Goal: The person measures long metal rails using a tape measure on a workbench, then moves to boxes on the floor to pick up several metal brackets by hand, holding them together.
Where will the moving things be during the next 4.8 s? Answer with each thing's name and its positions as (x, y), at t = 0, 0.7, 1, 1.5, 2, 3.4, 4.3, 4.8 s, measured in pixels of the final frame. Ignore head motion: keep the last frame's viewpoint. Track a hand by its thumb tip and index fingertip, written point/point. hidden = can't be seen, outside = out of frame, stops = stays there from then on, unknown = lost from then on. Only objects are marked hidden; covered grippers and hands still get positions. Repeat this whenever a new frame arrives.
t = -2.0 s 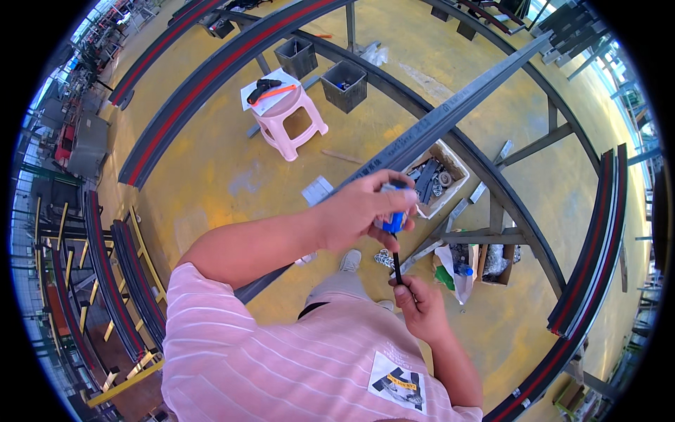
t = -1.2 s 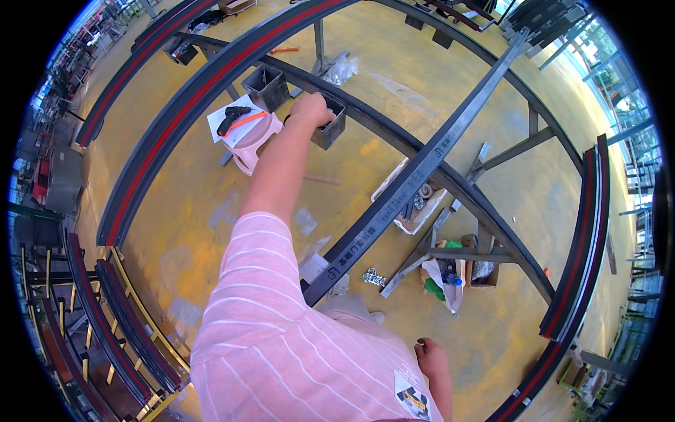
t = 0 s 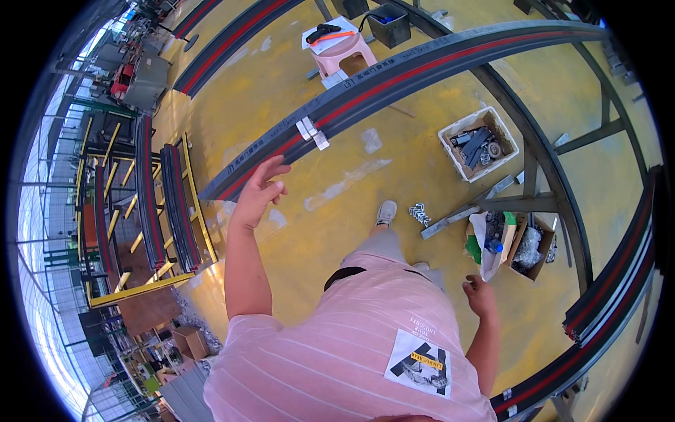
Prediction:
black marker pen: (468, 283) (453, 228) (456, 210) (442, 180) (446, 174) hidden hidden hidden
silver metal bracket: (309, 127) (318, 132) (313, 130) (383, 94) (444, 70) (518, 38) stops
silver metal bracket: (303, 131) (316, 140) (311, 144) (329, 135) (329, 135) (437, 74) (443, 63) (443, 63)
silver metal bracket: (323, 139) (323, 139) (323, 139) hidden hidden hidden hidden (456, 68)
silver metal bracket: (319, 142) (319, 142) (319, 142) hidden hidden (442, 85) stops
left hand: (280, 183)/(280, 158) (301, 138)/(317, 145) (307, 135)/(325, 147) (377, 93)/(387, 109) (425, 84)/(432, 95) (431, 108)/(420, 76) (414, 106)/(400, 70) (421, 113)/(415, 81)
right hand: (466, 284)/(470, 277) (455, 232)/(459, 228) (455, 218)/(458, 214) (445, 184)/(447, 180) (447, 173)/(446, 171) (456, 71)/(457, 85) (444, 79)/(451, 91) (461, 72)/(466, 84)

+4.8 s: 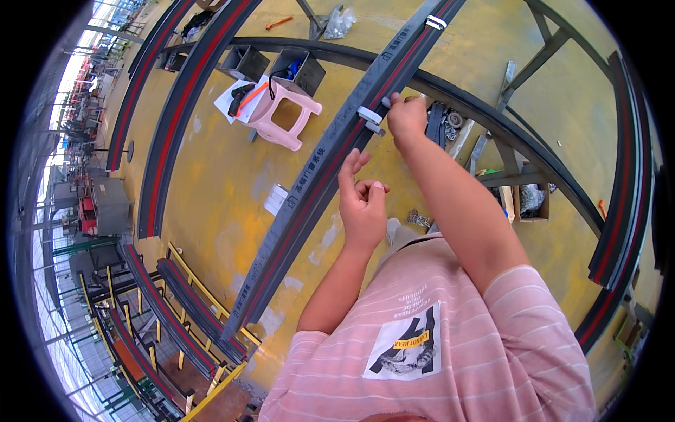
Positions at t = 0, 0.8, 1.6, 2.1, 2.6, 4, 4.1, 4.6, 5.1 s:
long grey rail with red stripe: (380, 87) (394, 66) (434, 28) (456, 24) (493, 60) hidden hidden hidden hidden
silver metal bracket: (387, 102) (435, 38) outside outside outside hidden hidden hidden hidden
silver metal bracket: hidden hidden hidden (570, 367) (570, 367) (567, 306) (578, 273) (610, 158) (610, 158)
silver metal bracket: hidden hidden hidden (562, 355) (562, 355) (562, 355) (562, 355) (592, 324) (599, 304)
left hand: (376, 184)/(353, 151) (354, 195)/(351, 170) (321, 159)/(303, 141) (322, 139)/(305, 119) (354, 139)/(340, 115) (603, 328)/(598, 324) (612, 309)/(607, 306) (592, 314)/(587, 310) (596, 301)/(590, 300)
right hand: (393, 93)/(404, 101) (425, 51)/(439, 39) outside (537, 219)/(535, 210) (543, 359)/(554, 366) (559, 338)/(565, 334) (562, 330)/(564, 324) (572, 321)/(572, 315) (553, 327)/(554, 322)

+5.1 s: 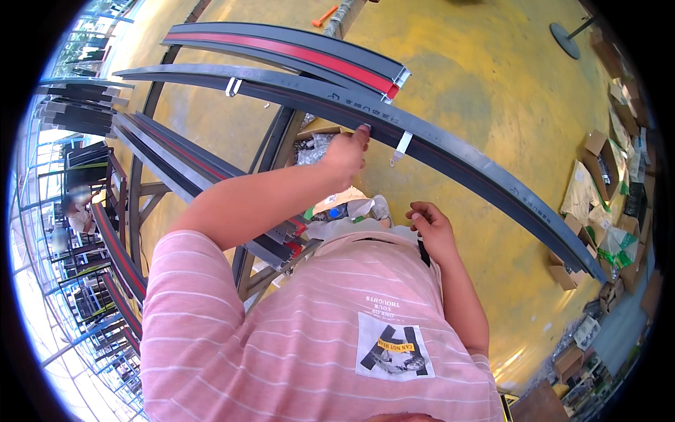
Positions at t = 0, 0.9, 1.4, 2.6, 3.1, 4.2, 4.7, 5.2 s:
silver metal bracket: (362, 135) (210, 98) (174, 91) hidden hidden hidden hidden hidden
left hand: (366, 128)/(369, 142) (238, 304)/(236, 298) (324, 266)/(326, 266) (628, 221)/(627, 222) (624, 176)/(619, 172) unknown
right hand: (413, 216)/(411, 205) (223, 110)/(211, 81) (164, 154)/(163, 151) (554, 299)/(553, 295) (564, 286)/(562, 285) (607, 169)/(607, 168) (624, 158)/(622, 159) (615, 161)/(618, 168)

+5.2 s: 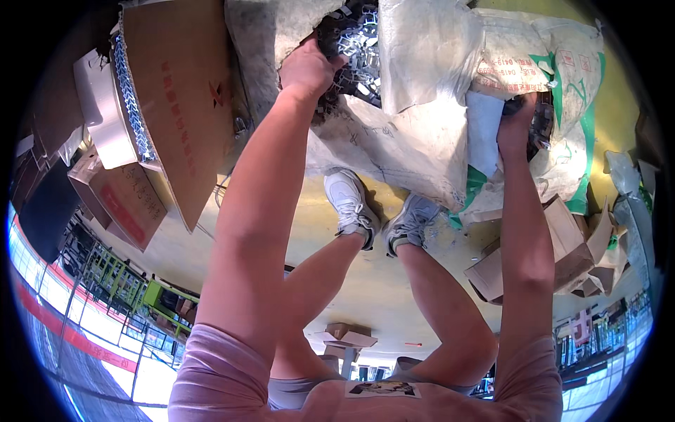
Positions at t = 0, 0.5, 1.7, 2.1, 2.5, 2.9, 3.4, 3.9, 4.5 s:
handful of silver brackets: hidden hidden hidden (333, 93) (312, 148) outside outside outside (559, 418)
handful of silver brackets: hidden hidden hidden (501, 141) (533, 170) outside outside hidden hidden
left hand: (347, 60)/(318, 39) (344, 117)/(370, 89) (347, 116)/(346, 92) (346, 96)/(340, 81) (308, 115)/(319, 98) outside outside outside (568, 413)/(562, 411)
right hand: (496, 101)/(518, 83) (477, 131)/(480, 108) (473, 131)/(486, 118) (480, 142)/(483, 127) (543, 155)/(541, 141) outside outside outside outside

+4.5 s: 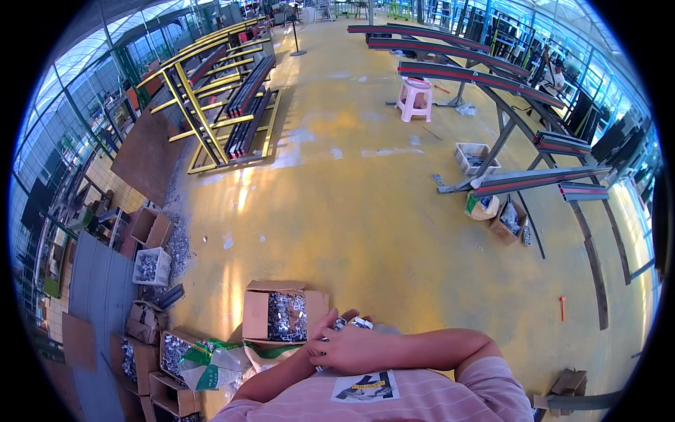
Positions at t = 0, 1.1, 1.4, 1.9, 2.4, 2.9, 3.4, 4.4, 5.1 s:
handful of silver brackets: (353, 325) (327, 68) (327, 49) (337, 42) (344, 39) stops
silver metal bracket: hidden hidden hidden (364, 48) (372, 52) (372, 45) (379, 46) (388, 39) (388, 39)
silver metal bracket: hidden hidden hidden hidden hidden hidden hidden (355, 37) (373, 54)
left hand: (332, 313)/(356, 313) (319, 68)/(327, 71) (320, 50)/(328, 53) (339, 40)/(344, 44) (349, 37)/(353, 41) (353, 36)/(357, 39) (352, 36)/(357, 39) (354, 36)/(359, 40) (350, 36)/(352, 39)
right hand: (331, 366)/(318, 360) (320, 69)/(315, 67) (321, 49)/(317, 47) (363, 48)/(366, 47) (370, 53)/(373, 54) (371, 46)/(373, 46) (377, 45)/(380, 48) (353, 38)/(358, 35) (373, 53)/(373, 55)

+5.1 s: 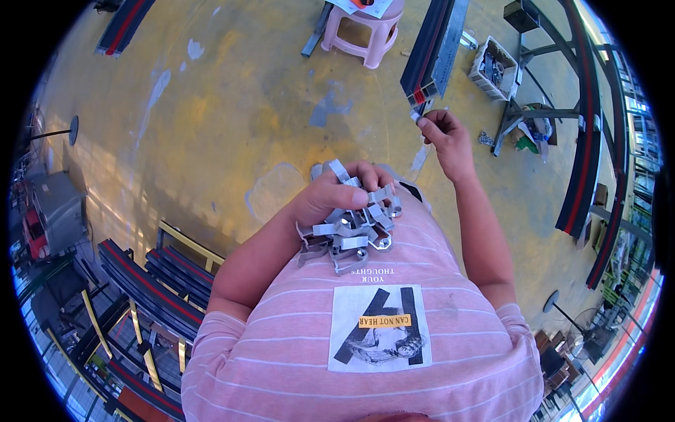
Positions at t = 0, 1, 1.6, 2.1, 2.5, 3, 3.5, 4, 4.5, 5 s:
handful of silver brackets: (351, 222) (341, 233) (339, 230) (342, 230) (341, 232) (343, 229) (344, 222) (341, 217) stops
silver metal bracket: (419, 119) (453, 86) hidden hidden hidden hidden hidden hidden hidden hidden
silver metal bracket: hidden hidden (401, 213) (427, 120) (426, 117) (449, 90) hidden hidden hidden hidden
silver metal bracket: hidden hidden hidden hidden hidden hidden (406, 200) (438, 160) (427, 122) (424, 112)
left hand: (362, 200)/(370, 189) (351, 213)/(359, 202) (355, 207)/(364, 193) (359, 206)/(365, 194) (357, 205)/(362, 193) (357, 191)/(365, 187) (362, 179)/(391, 158) (356, 178)/(384, 171) (352, 173)/(382, 165) (352, 173)/(382, 164)
right hand: (421, 121)/(423, 124) (451, 69)/(445, 71) (391, 216)/(396, 189) (422, 124)/(428, 116) (420, 121)/(427, 115) (432, 91)/(450, 82) (389, 204)/(379, 172) (437, 170)/(446, 158) (424, 126)/(428, 118) (424, 120)/(429, 116)

